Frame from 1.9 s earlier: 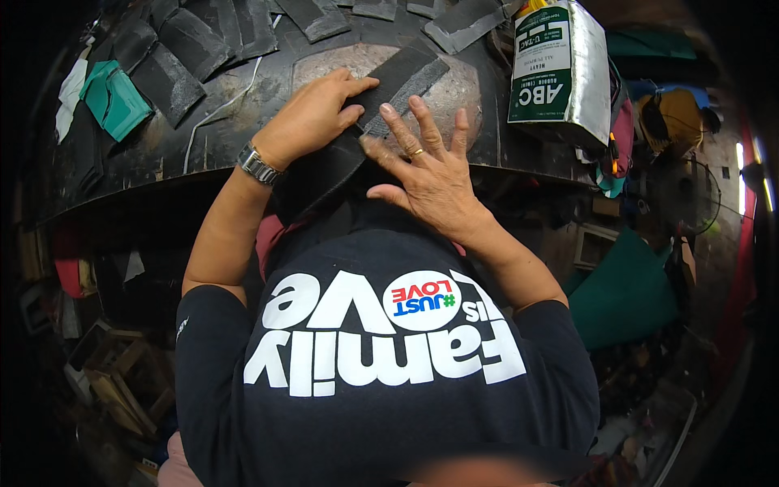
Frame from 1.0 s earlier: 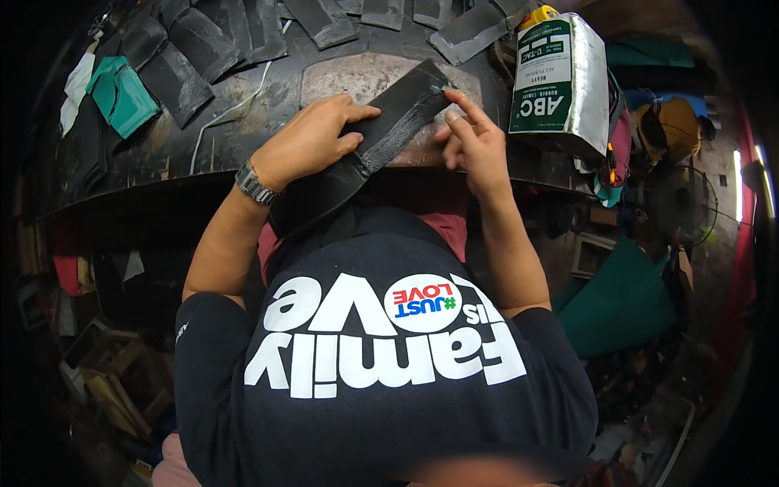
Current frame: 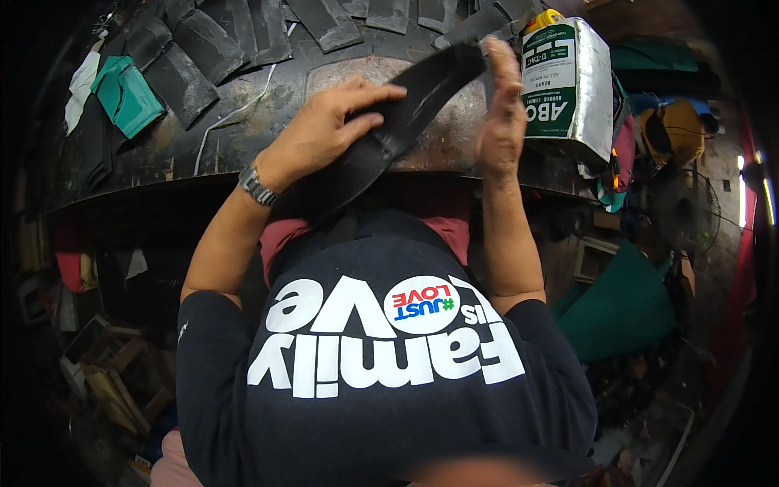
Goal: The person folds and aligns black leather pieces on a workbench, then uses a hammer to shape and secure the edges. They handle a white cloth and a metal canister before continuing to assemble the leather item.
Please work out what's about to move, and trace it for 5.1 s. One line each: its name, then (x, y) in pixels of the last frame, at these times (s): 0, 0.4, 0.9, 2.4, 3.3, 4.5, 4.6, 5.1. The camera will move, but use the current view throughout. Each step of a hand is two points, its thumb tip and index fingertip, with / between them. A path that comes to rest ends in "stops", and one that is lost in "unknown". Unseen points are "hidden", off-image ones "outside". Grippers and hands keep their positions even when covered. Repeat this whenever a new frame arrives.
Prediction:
black leather strip: (383, 131) (380, 117) (375, 122) (406, 80) (402, 82) stops
left hand: (376, 118)/(398, 91) (389, 82)/(401, 57) (376, 99)/(392, 63) (397, 71)/(420, 17) (398, 71)/(423, 20) (396, 73)/(417, 17) stops
right hand: (490, 87)/(465, 48) (406, 124)/(410, 86) (395, 145)/(391, 107) (520, 147)/(519, 148) (400, 153)/(415, 107) (431, 120)/(431, 84) (429, 113)/(428, 78) (447, 162)/(411, 141)

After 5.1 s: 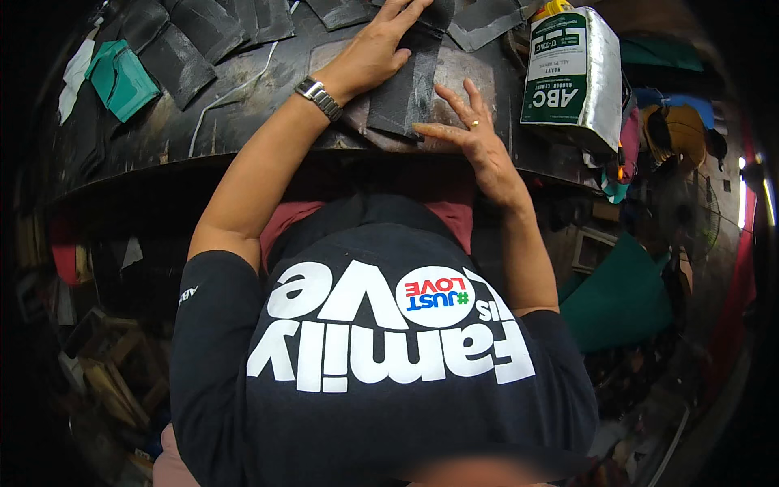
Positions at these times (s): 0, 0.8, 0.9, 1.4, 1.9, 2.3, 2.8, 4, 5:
black leather strip: (411, 67) (415, 65) (414, 61) (274, 2) (129, 77) stops
left hand: (402, 52)/outside (403, 51)/outside (403, 51)/outside outside (117, 56)/(102, 37) (129, 53)/(111, 34) (492, 75)/(553, 64) (564, 81)/(612, 112) (419, 139)/(427, 92)
right hand: (456, 144)/(417, 122) (387, 152)/(369, 109) (390, 154)/(362, 114) (447, 94)/(480, 52) (426, 103)/(459, 55) (424, 116)/(460, 67) (542, 164)/(577, 159) (549, 149)/(606, 162) (566, 113)/(636, 110)

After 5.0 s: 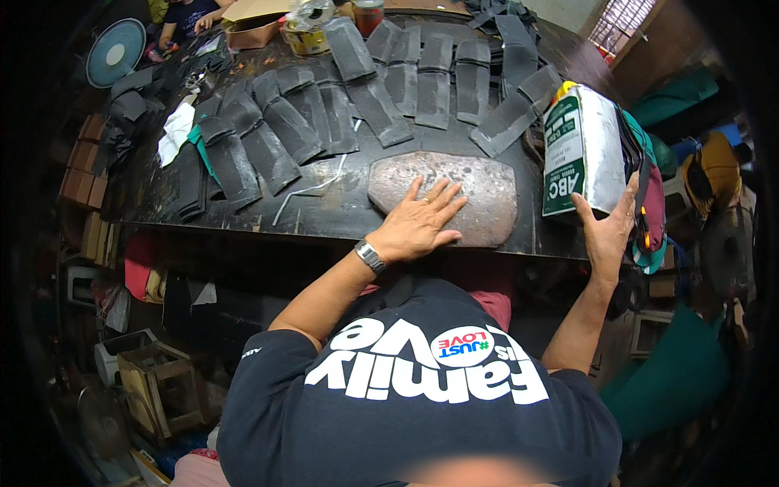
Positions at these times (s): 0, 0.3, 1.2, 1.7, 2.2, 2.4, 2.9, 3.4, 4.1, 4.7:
green and silver ABC cement can: (584, 152) (584, 153) (627, 146) (619, 127) (580, 170) stops
small round metal cap: hidden hidden hidden hidden hidden hidden (574, 91) (591, 106) (619, 101) (577, 253)
left hand: (456, 236)/(462, 196) (462, 241)/(464, 196) (450, 229)/(457, 189) (437, 214)/(445, 192) (470, 231)/(486, 213) (477, 244)/(492, 222) (476, 252)/(486, 223) (479, 251)/(488, 222) (478, 250)/(490, 222) (558, 212)/(591, 187)
right hand: (575, 195)/(637, 170) (580, 192)/(638, 172) (647, 196)/(698, 199) (645, 170)/(701, 156) (574, 228)/(645, 196) (628, 189)/(664, 170) (571, 94)/(583, 65) (589, 118)/(611, 95) (627, 110)/(653, 103) (581, 256)/(617, 247)

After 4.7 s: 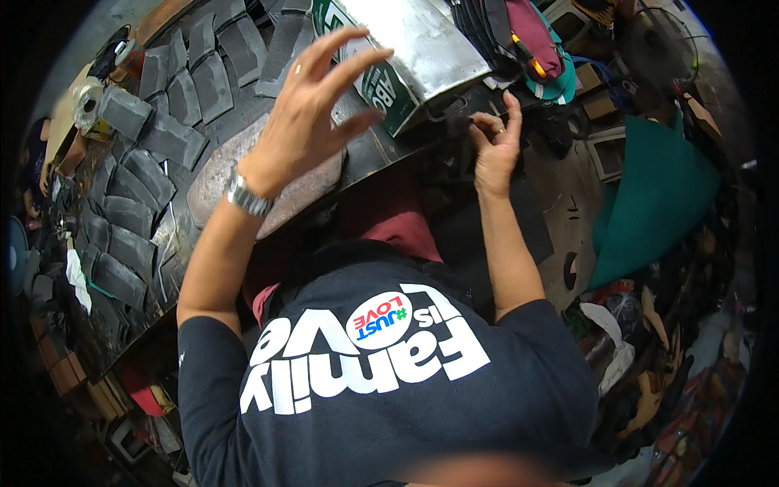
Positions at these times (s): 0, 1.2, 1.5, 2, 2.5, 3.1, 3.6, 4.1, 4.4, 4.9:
green and silver ABC cement can: (408, 55) (400, 44) (400, 41) (396, 35) (390, 30) (388, 31) (391, 33) (384, 20) (389, 19) (391, 23)
small round metal cap: (459, 125) (460, 100) hidden hidden hidden hidden hidden hidden hidden hidden
left hand: (372, 108)/(386, 54) (435, 116)/(464, 85) (429, 111)/(444, 105) (420, 83)/(431, 66) (413, 66)/(421, 52) (409, 68)/(414, 54) (413, 71)/(416, 58) (411, 95)/(414, 87) (414, 100)/(418, 93) (411, 71)/(415, 64)
right hand: (464, 126)/(504, 94) (439, 105)/(478, 81) (437, 104)/(476, 81) (437, 86)/(477, 57) (431, 74)/(473, 40) (418, 74)/(474, 41) (429, 75)/(493, 45) (419, 89)/(422, 65) (416, 93)/(428, 67) (386, 108)/(494, 33)

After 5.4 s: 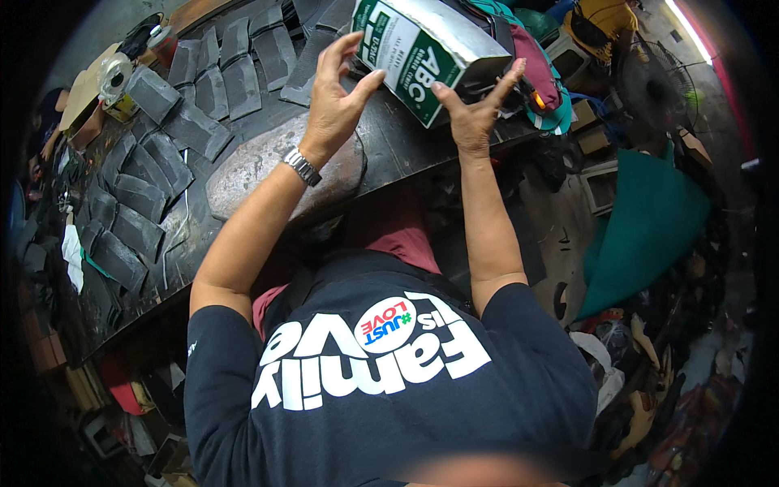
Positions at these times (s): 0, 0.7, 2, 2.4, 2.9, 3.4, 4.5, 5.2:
green and silver ABC cement can: (428, 51) outside outside outside outside outside outside outside
left hand: (384, 76)/(369, 41) (340, 182)/(343, 160) (331, 186)/(326, 165) stops
right hand: (430, 89)/(522, 64) (452, 13)/(547, 2) (432, 2)/outside (428, 9)/outside (440, 4)/outside (437, 19)/(522, 6) (460, 8)/(540, 21) outside/(549, 1)

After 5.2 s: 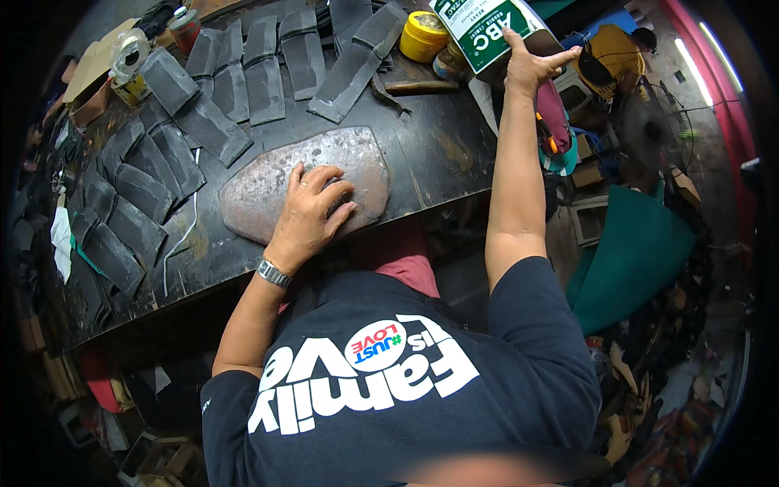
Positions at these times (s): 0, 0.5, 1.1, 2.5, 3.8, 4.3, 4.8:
green and silver ABC cement can: (497, 30) (605, 186) (530, 265) (518, 274) stops
left hand: (349, 208)/(347, 189) (343, 204)/(344, 186) (338, 198)/(340, 169) (294, 228)/(288, 190) (297, 225)/(290, 187) (283, 232)/(293, 205) (282, 221)/(283, 212)
right hand: (502, 32)/(577, 51) (634, 227)/(696, 221) (516, 294)/(567, 298) (323, 210)/(311, 160) (496, 223)/(489, 212) (463, 250)/(466, 229) (437, 254)/(418, 230)

